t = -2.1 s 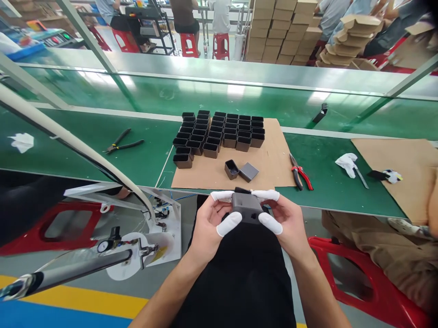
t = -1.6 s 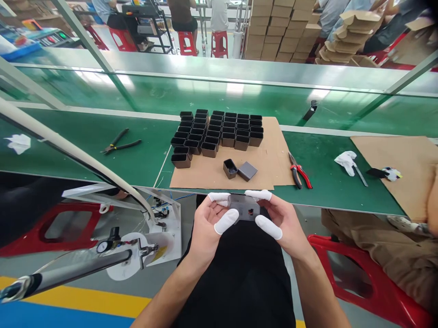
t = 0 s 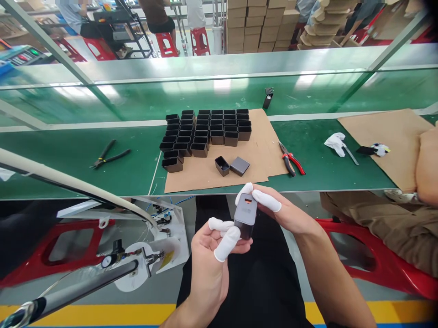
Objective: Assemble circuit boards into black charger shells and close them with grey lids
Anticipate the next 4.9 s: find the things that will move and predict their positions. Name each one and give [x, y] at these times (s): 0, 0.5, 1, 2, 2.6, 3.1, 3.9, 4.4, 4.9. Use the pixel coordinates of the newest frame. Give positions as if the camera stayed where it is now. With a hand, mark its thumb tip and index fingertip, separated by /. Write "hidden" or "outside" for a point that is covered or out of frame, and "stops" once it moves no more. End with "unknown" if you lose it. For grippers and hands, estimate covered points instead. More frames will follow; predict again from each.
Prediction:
dark charger shell: [245, 215] [245, 218] [246, 258] [246, 285] [245, 246] [239, 226] [242, 228] [229, 226] [203, 195]
white-coated circuit board with wired plug lid: hidden hidden [242, 224] [244, 258] [241, 224] hidden hidden [229, 211] [214, 185]
left hand: [247, 233]/[232, 230] [242, 232]/[228, 214] [244, 285]/[238, 241] unknown
right hand: [250, 193]/[246, 209] [255, 204]/[244, 202] [259, 276]/[252, 236] [274, 276]/[251, 272] [254, 257]/[244, 231] [241, 207]/[237, 214] [242, 201]/[241, 225] [242, 236]/[245, 215] [283, 163]/[295, 160]

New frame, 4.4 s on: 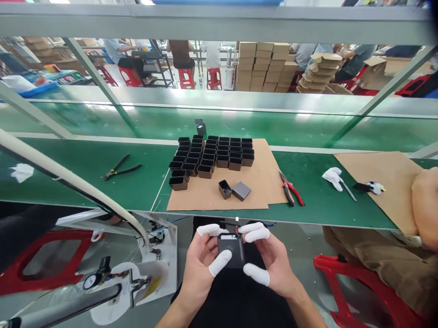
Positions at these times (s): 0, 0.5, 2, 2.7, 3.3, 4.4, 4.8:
dark charger shell: [231, 251] [208, 217] [204, 226] [204, 233] [214, 235] [205, 222] [207, 190]
white-coated circuit board with wired plug lid: [232, 236] [219, 208] [214, 221] [216, 228] [225, 230] [248, 206] [257, 185]
red-handled pliers: [289, 189] [290, 188] [264, 238] [253, 242] [254, 243] [284, 217] [280, 200]
left hand: [232, 251]/[220, 231] [212, 218]/[212, 208] [213, 232]/[211, 209] [204, 233]/[213, 215] [208, 235]/[223, 220] [202, 226]/[199, 216] [216, 190]/[206, 188]
right hand: [243, 264]/[247, 242] [285, 193]/[296, 191] [265, 246]/[258, 241] [262, 254]/[264, 255] [258, 254]/[261, 246] [294, 224]/[293, 225] [282, 202]/[292, 211]

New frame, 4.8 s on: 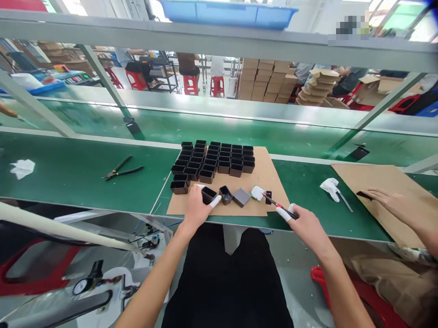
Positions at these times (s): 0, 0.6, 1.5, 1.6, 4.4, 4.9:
dark charger shell: [209, 196] [205, 197] [206, 196] [206, 197] hidden [237, 259]
white-coated circuit board with wired plug lid: [258, 193] [256, 192] [258, 195] [258, 195] hidden [256, 253]
red-handled pliers: [281, 209] [278, 210] [336, 207] [334, 204] [329, 206] [329, 206]
right hand: [282, 210]/[292, 220] [282, 216]/[284, 222] [331, 212]/[334, 215] [329, 208]/[333, 212] unknown

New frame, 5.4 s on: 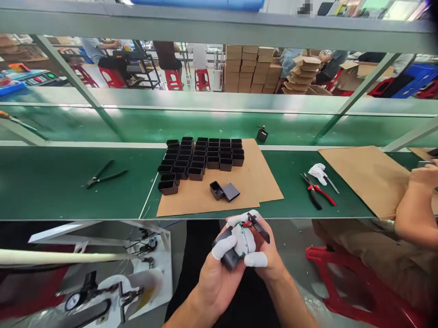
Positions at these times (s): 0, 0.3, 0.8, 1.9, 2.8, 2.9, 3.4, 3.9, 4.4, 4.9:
dark charger shell: [227, 249] [226, 243] [234, 247] [199, 188] stops
dark charger shell: [168, 187] [168, 187] [168, 187] [168, 189] [212, 236] [221, 240] [224, 254] [230, 261] [234, 267] [232, 264]
white-coated circuit board with wired plug lid: [244, 240] [246, 236] [271, 250] [276, 254] [271, 271] [270, 274] [263, 271] [236, 275] [230, 273] [226, 272]
left hand: [236, 237]/[233, 229] [236, 233]/[234, 226] [249, 271]/[235, 230] [170, 190]/[160, 184] [199, 274]/[188, 229] [206, 278]/[198, 233] [237, 272]/[208, 256] [240, 257]/[210, 262] [233, 260]/[215, 267] [251, 271]/[216, 267]
right hand: [244, 267]/[239, 221] [245, 258]/[245, 219] [286, 276]/[279, 227] [283, 262]/[281, 234] unknown

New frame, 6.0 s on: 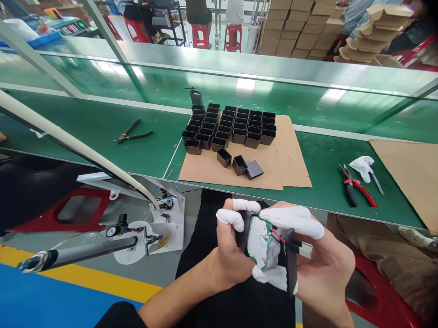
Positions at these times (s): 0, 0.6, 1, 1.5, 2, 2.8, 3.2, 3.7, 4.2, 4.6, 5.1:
dark charger shell: [246, 232] [243, 228] [244, 229] [244, 230] [243, 229] [245, 230] [246, 230] [260, 226] [275, 228] [284, 228] [280, 229]
white-coated circuit board with wired plug lid: [262, 242] [258, 235] [260, 237] [260, 238] [258, 235] [255, 225] [258, 232] [275, 228] [293, 231] [296, 233] [296, 233]
left hand: [271, 240]/[241, 234] [275, 240]/[239, 231] [272, 237]/[240, 232] [264, 232]/[241, 232] [272, 238]/[239, 231] unknown
right hand: [249, 260]/[271, 223] [248, 252]/[268, 215] [247, 257]/[269, 217] [250, 256]/[270, 215] [249, 252]/[267, 216] [243, 239]/[253, 206] [250, 245]/[259, 213] [267, 240]/[276, 211] [287, 242]/[300, 219] [289, 249]/[303, 218] [291, 245]/[308, 223]

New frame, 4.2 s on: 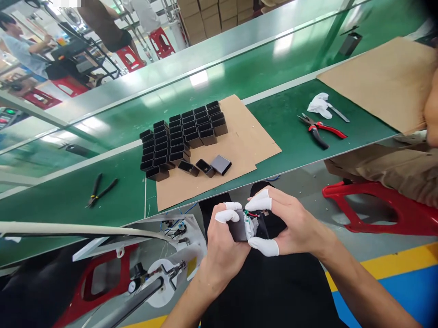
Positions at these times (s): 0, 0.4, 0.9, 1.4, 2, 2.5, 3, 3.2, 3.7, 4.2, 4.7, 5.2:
dark charger shell: [237, 228] [243, 225] [242, 226] [236, 225] [243, 226] [239, 223] [249, 231] [251, 238] [252, 243] stops
white-coated circuit board with wired plug lid: [250, 225] [254, 224] [253, 225] [251, 224] [266, 227] [296, 227] [283, 221] [276, 225] [272, 227] [267, 228] stops
left hand: [242, 225]/[239, 220] [239, 225]/[249, 208] [227, 233]/[248, 210] [229, 225]/[247, 208] [261, 224]/[242, 207] [260, 216]/[236, 203] [266, 247]/[245, 207] [274, 258]/[246, 208] [275, 259]/[247, 206] [277, 258]/[247, 204] [278, 257]/[251, 206] [280, 256]/[251, 204]
right hand: [253, 236]/[247, 212] [255, 243]/[253, 207] [256, 237]/[255, 212] [260, 240]/[258, 211] [262, 262]/[278, 208] [313, 256]/[312, 187] [294, 241]/[294, 181] [287, 247]/[286, 186] [274, 250]/[277, 191] [267, 254]/[272, 193] [265, 254]/[270, 196] [263, 252]/[268, 198]

